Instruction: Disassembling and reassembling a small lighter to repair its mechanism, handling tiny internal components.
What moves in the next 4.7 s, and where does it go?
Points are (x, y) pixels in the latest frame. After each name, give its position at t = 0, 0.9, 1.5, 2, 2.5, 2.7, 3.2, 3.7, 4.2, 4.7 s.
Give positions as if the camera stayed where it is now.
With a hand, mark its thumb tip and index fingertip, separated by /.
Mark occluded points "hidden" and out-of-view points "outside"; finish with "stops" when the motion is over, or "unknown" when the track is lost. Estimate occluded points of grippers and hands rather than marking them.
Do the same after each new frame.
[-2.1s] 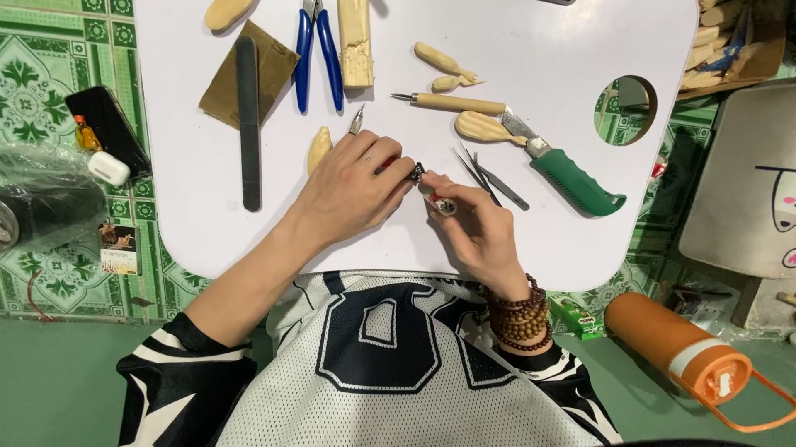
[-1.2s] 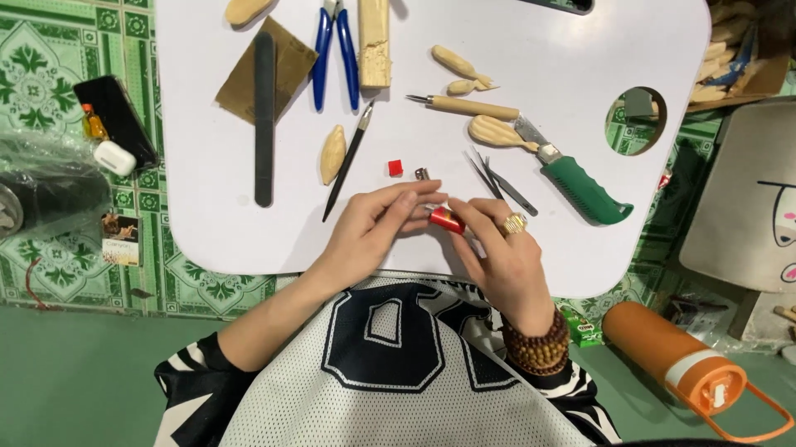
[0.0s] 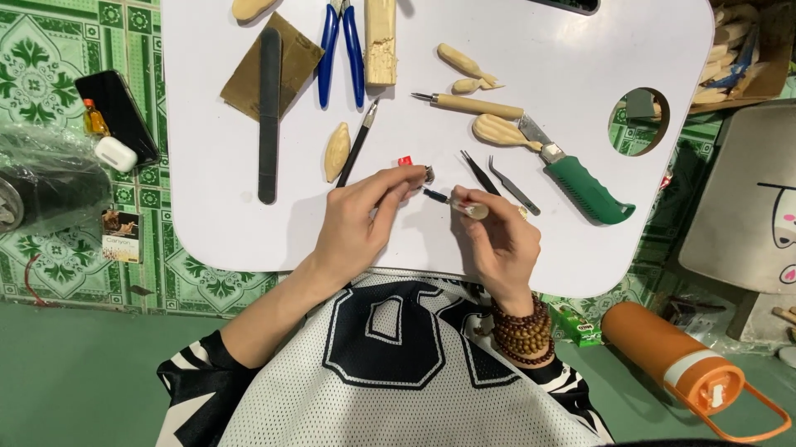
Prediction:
red lighter button: (405, 161) (405, 161) (405, 161) (405, 161) (405, 161) (405, 161) (414, 147) (412, 154) stops
small black lighter lever: hidden (423, 189) (421, 181) (396, 174) hidden hidden hidden (382, 174) stops
leaf-shaped wooden piece: (337, 151) (337, 151) (323, 139) (330, 147) stops
left hand: (401, 183)/(426, 168) (391, 186)/(406, 174) (424, 181)/(418, 177) (398, 179)/(394, 163) (408, 175)/(408, 166) (411, 165)/(409, 159) (400, 163)/(413, 154) (409, 229)/(403, 230) (354, 295)/(362, 278) (366, 306)/(377, 289)
right hand: (463, 216)/(469, 192) (459, 216)/(482, 185) (473, 221)/(492, 197) (474, 217)/(488, 195) (476, 217)/(486, 199) (477, 220)/(486, 201) (475, 219)/(482, 205) (443, 257)/(443, 251) (438, 284)/(438, 273) (427, 279)/(428, 250)

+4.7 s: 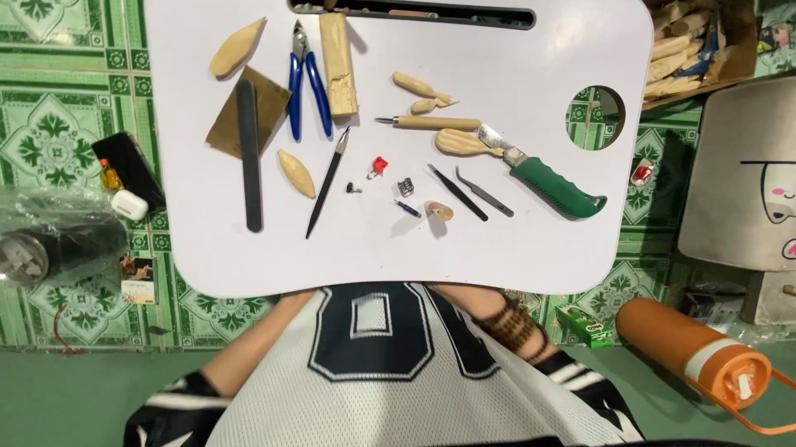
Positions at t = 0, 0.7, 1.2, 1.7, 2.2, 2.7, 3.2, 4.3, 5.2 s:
red lighter body: (438, 211) (437, 201) (445, 231) (445, 245) (444, 253) (441, 256) (446, 254) (449, 262) (453, 265)
left hand: (355, 308)/(366, 291) (430, 205)/(435, 178) (426, 228)/(430, 224) (424, 244)/(428, 241) (411, 242)/(418, 239) (414, 240)/(407, 241) (414, 241)/(425, 230) (416, 258)/(425, 247) (420, 269)/(425, 265)
right hand: (413, 275)/(412, 247) (427, 209)/(434, 184) (431, 218)/(430, 200) (433, 236)/(430, 216) (441, 260)/(424, 228) (440, 267)/(419, 238) (443, 261)/(421, 239) (453, 271)/(421, 256) (464, 263)/(423, 253)

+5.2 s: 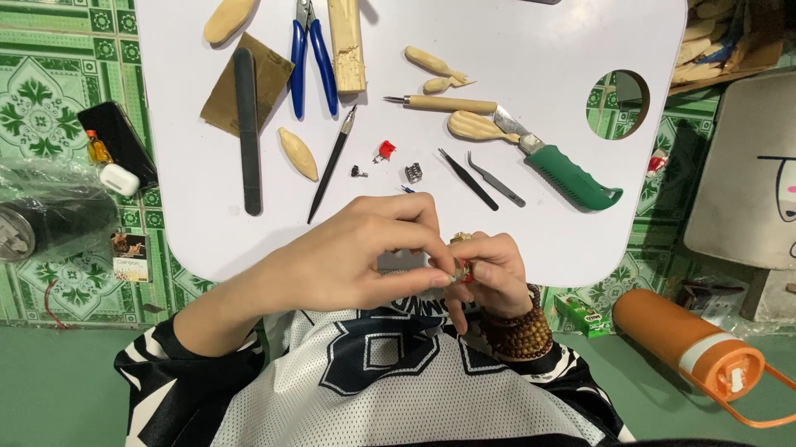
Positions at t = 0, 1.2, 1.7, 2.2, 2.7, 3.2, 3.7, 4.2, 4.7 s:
red lighter body: (461, 269) (456, 255) (452, 270) (454, 257) (443, 244) (443, 242) (430, 229) (437, 235) (437, 243)
left hand: (436, 280)/(441, 277) (446, 276)/(456, 262) (445, 275)/(443, 275) (444, 286)/(435, 268) (424, 263)/(425, 252) (423, 261)/(424, 248) (415, 212)/(419, 235) (422, 227)/(418, 239) (419, 235)/(420, 248)
right hand: (476, 271)/(435, 258) (480, 263)/(443, 239) (454, 267)/(450, 252) (452, 263)/(453, 247) (436, 247)/(435, 239) (443, 247)/(439, 233) (435, 235)/(428, 219) (440, 241)/(432, 225) (441, 247)/(435, 230)

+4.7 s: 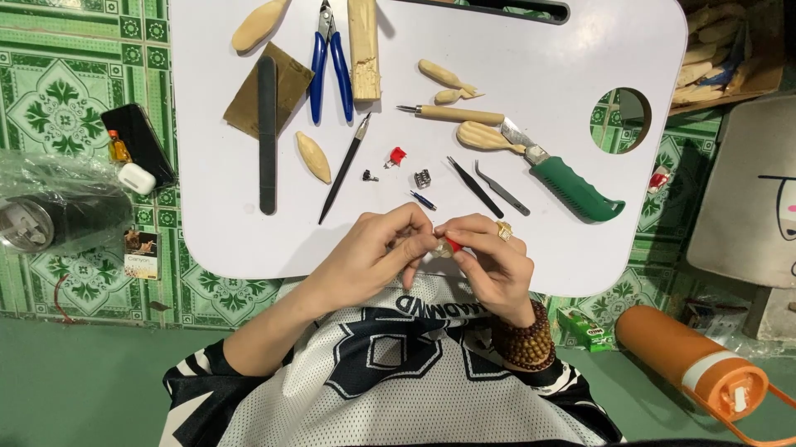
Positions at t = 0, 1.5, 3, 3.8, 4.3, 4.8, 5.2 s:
red lighter body: (448, 246) (475, 210) (408, 230) (414, 244) (417, 242) stops
straight black tweezers: (476, 187) (476, 187) (436, 167) (444, 257) (455, 249) (465, 244) (465, 245)
curved grey tweezers: (502, 192) (502, 192) (496, 151) (510, 175) stops
left hand: (432, 236)/(432, 250) (461, 263)/(459, 252) (413, 239)/(417, 215) (428, 258)/(429, 242) (431, 261)/(434, 243) (435, 262)/(438, 241) (435, 265)/(438, 243)
right hand: (451, 251)/(446, 233) (470, 218)/(476, 196) (460, 173)/(459, 165) (467, 274)/(469, 265) (466, 277)/(465, 259) (473, 275)/(465, 252) (471, 271)/(464, 259)

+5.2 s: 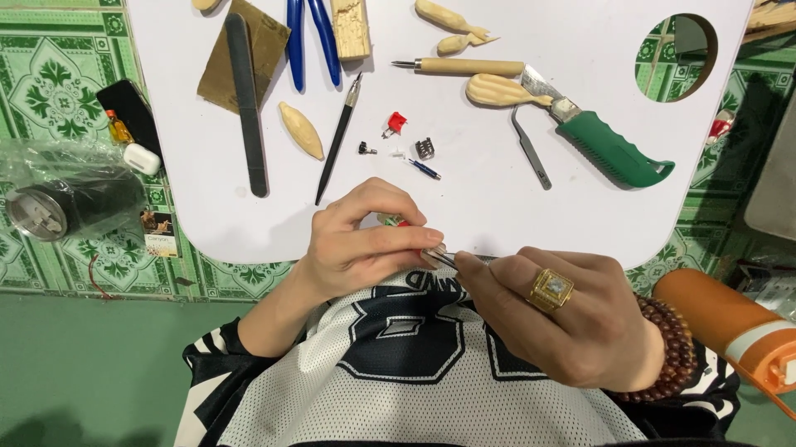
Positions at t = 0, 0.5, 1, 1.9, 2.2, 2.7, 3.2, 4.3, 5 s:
red lighter body: (417, 238) (415, 234) (406, 237) (415, 230) (362, 202) (333, 196) (333, 217) (388, 252) (410, 256)
tiny white lighter part: (397, 154) (397, 154) (397, 154) (397, 154) (397, 154) (397, 154) hidden (452, 259) (446, 264)
straight black tweezers: (450, 261) (454, 261) (486, 163) (482, 170) stops
left hand: (435, 264)/(435, 240) (429, 254)/(431, 235) (421, 239)/(422, 220) (418, 220)/(425, 209) (376, 208)/(378, 179) (324, 205)/(342, 173) (327, 222)/(336, 193) (384, 256)/(397, 230) (414, 261)/(403, 244)
right hand: (472, 274)/(462, 262) (474, 279)/(475, 261) (499, 182)/(493, 170) (441, 257)/(419, 230) (457, 183)/(450, 176) (421, 179)/(428, 168) (385, 159)/(385, 163) (463, 260)/(458, 264) (463, 286)/(475, 286)

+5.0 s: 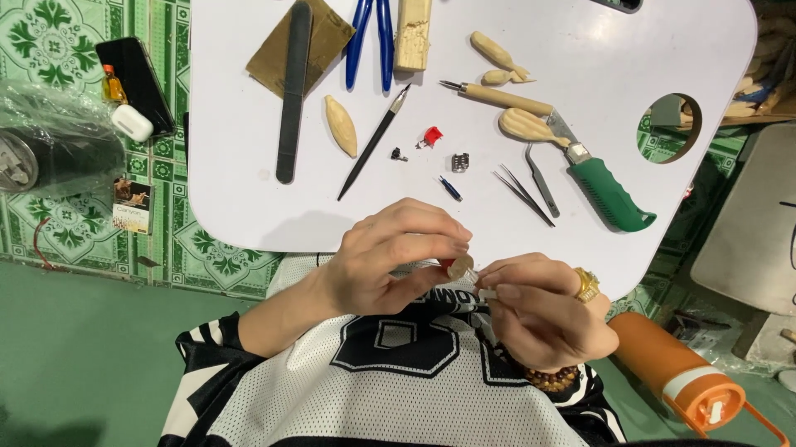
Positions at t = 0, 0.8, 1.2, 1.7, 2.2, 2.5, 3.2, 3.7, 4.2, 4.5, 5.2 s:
red lighter body: (455, 266) (453, 273) (458, 267) (461, 260) (461, 250) (460, 249) (448, 246) (448, 248) (460, 246) (467, 247) (466, 254)
left hand: (453, 271)/(456, 253) (448, 271)/(457, 261) (454, 275)/(461, 257) (458, 271)/(466, 248) (455, 263)/(468, 234) (456, 263)/(466, 233) (464, 269)/(472, 267) (459, 265)/(474, 269) (473, 266)/(488, 268) (477, 271)/(494, 270) (473, 276)/(498, 282)
right hand: (492, 301)/(511, 302) (477, 301)/(488, 293) (493, 295)/(490, 293) (482, 292)/(479, 277) (474, 285)/(484, 261) (475, 281)/(484, 259) (491, 288)/(503, 276) (485, 288)/(495, 271) (488, 281)/(482, 276) (495, 286)/(487, 282) (490, 281)/(486, 276)

